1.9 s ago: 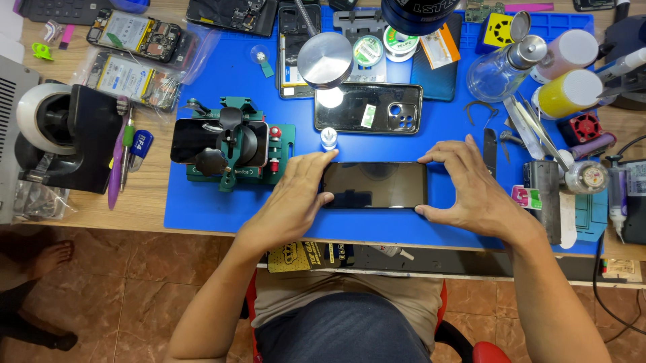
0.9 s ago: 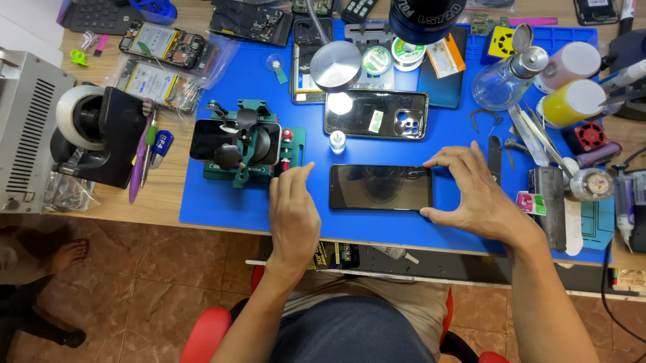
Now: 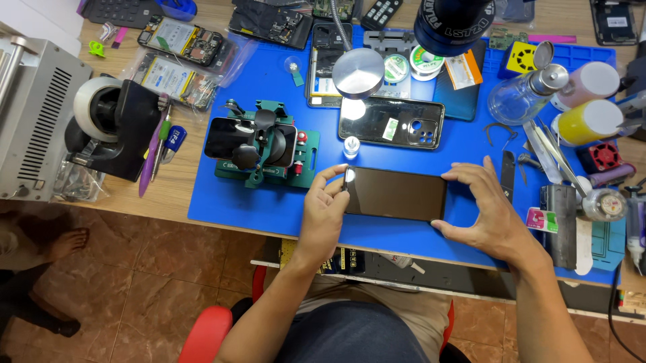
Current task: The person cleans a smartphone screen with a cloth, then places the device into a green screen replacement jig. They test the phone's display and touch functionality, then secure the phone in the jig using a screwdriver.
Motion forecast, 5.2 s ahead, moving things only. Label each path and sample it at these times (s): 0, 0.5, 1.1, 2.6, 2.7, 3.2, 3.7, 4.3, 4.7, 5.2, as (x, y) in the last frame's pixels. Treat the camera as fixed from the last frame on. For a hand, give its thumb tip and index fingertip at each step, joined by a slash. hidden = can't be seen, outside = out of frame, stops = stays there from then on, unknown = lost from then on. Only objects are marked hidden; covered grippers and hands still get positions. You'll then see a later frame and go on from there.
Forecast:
left hand: (349, 199)/(349, 173) (350, 189)/(356, 164) (350, 179)/(353, 165) (363, 221)/(365, 173) (362, 221)/(365, 173) (360, 225)/(357, 171) (360, 225)/(356, 169) (360, 224)/(371, 177) (360, 224)/(357, 168) (359, 224)/(357, 170)
right hand: (436, 232)/(445, 182) (434, 232)/(446, 181) (434, 229)/(444, 180) (413, 260)/(418, 222) (417, 260)/(424, 222) (432, 237)/(460, 203) (478, 226)/(475, 224) (475, 229)/(457, 247) (476, 230)/(456, 243) (473, 231)/(453, 241)

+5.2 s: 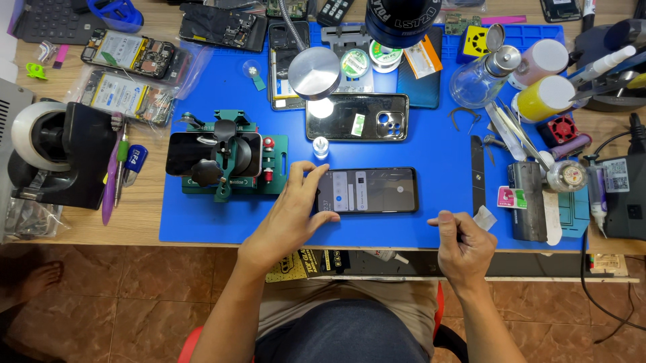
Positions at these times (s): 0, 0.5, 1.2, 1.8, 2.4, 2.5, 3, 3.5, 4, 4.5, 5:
black smartphone with colorful display: (367, 191) (368, 190) (368, 189) (368, 189) (368, 189) (367, 189) (369, 187) (373, 192) (377, 188) (353, 183) (361, 193)
left hand: (337, 224)/(329, 170) (338, 223)/(330, 171) (341, 226)/(331, 173) (347, 219)/(341, 174) (348, 221)/(338, 172) (347, 221)/(338, 171) (347, 219)/(339, 168) (353, 233)/(344, 190) (350, 217)/(320, 159) (308, 166)/(380, 170) (336, 188)/(393, 190)
right hand: (448, 217)/(431, 229) (443, 218)/(431, 232) (429, 215)/(417, 212) (429, 215)/(417, 209) (425, 217)/(415, 209) (422, 216)/(414, 207) (425, 176)/(422, 168) (354, 197)/(418, 160) (445, 172)/(426, 179) (398, 238)/(385, 226) (402, 241)/(386, 237)

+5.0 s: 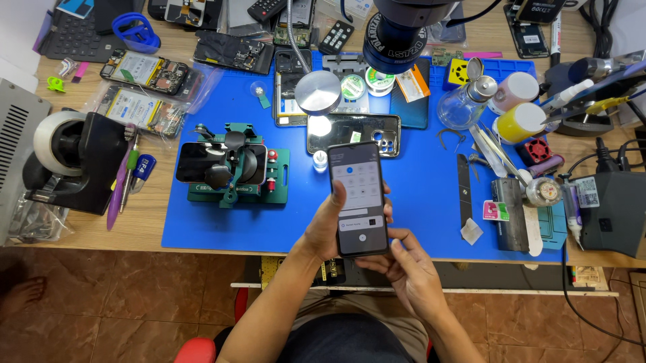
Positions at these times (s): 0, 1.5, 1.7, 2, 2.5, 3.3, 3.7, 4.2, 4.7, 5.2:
black smartphone with colorful display: (358, 199) (399, 186) (374, 197) (362, 199) (360, 199) (363, 201) (394, 249) (382, 267) (380, 221) (332, 225)
left hand: (337, 191)/(387, 196) (352, 183)/(404, 193) (351, 170)/(402, 180) (335, 171)/(388, 179) (334, 174)/(379, 178) (341, 173)/(382, 182) (382, 209)/(425, 241) (380, 243)/(396, 230) (357, 192)/(405, 208) (303, 199)/(357, 205)
right hand: (396, 246)/(381, 242) (336, 215)/(348, 146) outside/(258, 339) (405, 275)/(396, 299) (454, 201)/(416, 222) (417, 238)/(406, 223) (380, 183)/(391, 120) (340, 228)/(346, 164) (321, 346)/(285, 302) (400, 141)/(409, 141)

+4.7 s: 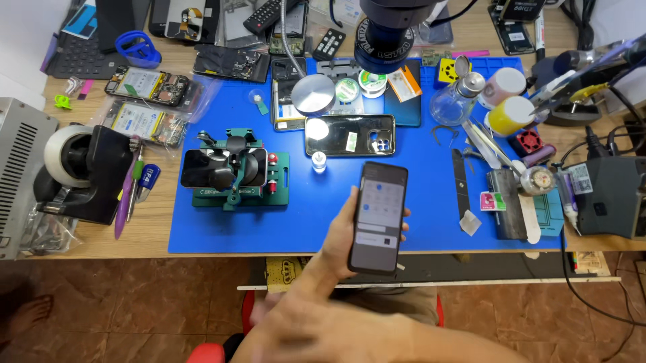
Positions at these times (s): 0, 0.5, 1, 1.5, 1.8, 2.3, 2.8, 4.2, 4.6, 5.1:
black smartphone with colorful display: (378, 219) (332, 225) (339, 228) (327, 229) (328, 226) (370, 244) (386, 212) (394, 193) (390, 195) (395, 184)
glossy black phone case: (350, 136) (349, 138) (352, 138) (409, 184) (422, 182) (419, 200) (406, 166) (394, 193) (391, 195) (395, 184)
small green and white sticker: (351, 141) (351, 141) (348, 148) (376, 174) (392, 189) stops
left hand: (355, 192)/(402, 205) (303, 201)/(355, 204) (312, 206)/(355, 204) (299, 213)/(346, 206) (301, 216)/(344, 202) (353, 230)/(385, 243) (360, 203)/(355, 204) (341, 209)/(354, 198) (339, 210)/(350, 197) (363, 218)/(363, 199)
right hand: (326, 337)/(290, 298) (394, 142)/(403, 142) (395, 137)/(400, 139) (456, 223)/(457, 213) (467, 225)/(471, 211) (461, 189)/(456, 180) (411, 191)/(412, 168) (432, 174)/(431, 162) (429, 177)/(428, 166) (443, 178)/(443, 171)

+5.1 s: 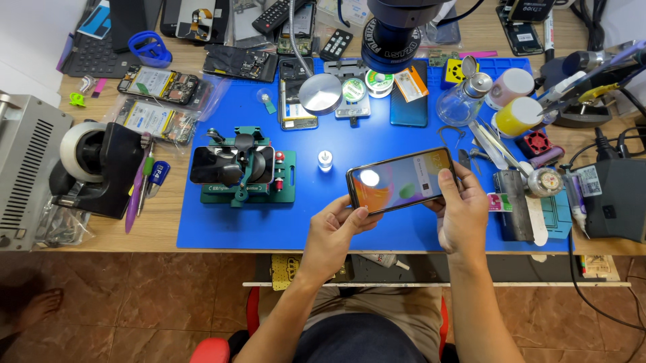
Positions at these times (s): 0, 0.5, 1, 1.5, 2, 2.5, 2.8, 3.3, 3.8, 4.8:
black smartphone with colorful display: (402, 182) (404, 188) (381, 214) (316, 203) (30, 251) (138, 180) (150, 192) outside outside outside
glossy black phone case: (402, 182) (404, 188) (381, 214) (316, 203) (30, 251) (138, 180) (150, 192) outside outside outside
small clear bottle with white cap: (325, 160) (325, 160) (325, 160) (325, 160) (325, 160) (325, 160) (325, 160) (325, 160) (325, 160) (353, 148)
left hand: (369, 214)/(369, 196) (368, 222)/(372, 207) (353, 214)/(396, 209) (290, 232)/(319, 189) (367, 201)/(378, 192) (308, 249)/(325, 248) (175, 230)/(169, 187) (6, 246)/outside outside (239, 216)/(189, 159)
right hand: (450, 176)/(450, 169) (459, 179)/(456, 167) (443, 185)/(405, 169) (328, 252)/(354, 184) (119, 303)/(94, 198) (198, 236)/(191, 143) (212, 240)/(218, 167) (130, 326)/(112, 234) (204, 328)/(183, 285) (351, 164)/(354, 151)

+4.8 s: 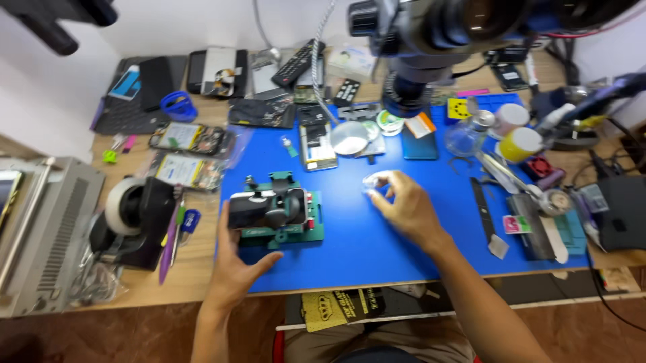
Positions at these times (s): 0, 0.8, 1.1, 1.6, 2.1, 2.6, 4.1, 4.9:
green clamp jig with phone: (275, 213) (281, 209) (277, 213) (267, 213) (254, 226) (312, 226) (256, 221) (240, 173)
small clear bottle with white cap: (374, 184) (444, 163) stops
small green and white sticker: hidden (423, 212) (490, 184) (493, 194) stops
left hand: (278, 257)/(226, 205) (208, 213)/(251, 194) (214, 200)/(248, 192) (211, 194)/(239, 197) (185, 207)/(224, 206) (251, 201)/(282, 214) (175, 204)/(224, 194) (154, 161)/(213, 160)
right hand: (375, 199)/(376, 187) (427, 214)/(432, 215) (497, 192)/(497, 188) (403, 326)/(370, 303) (437, 243)/(433, 224) (529, 254)/(529, 245) (317, 307)/(298, 284) (260, 266)/(262, 244)

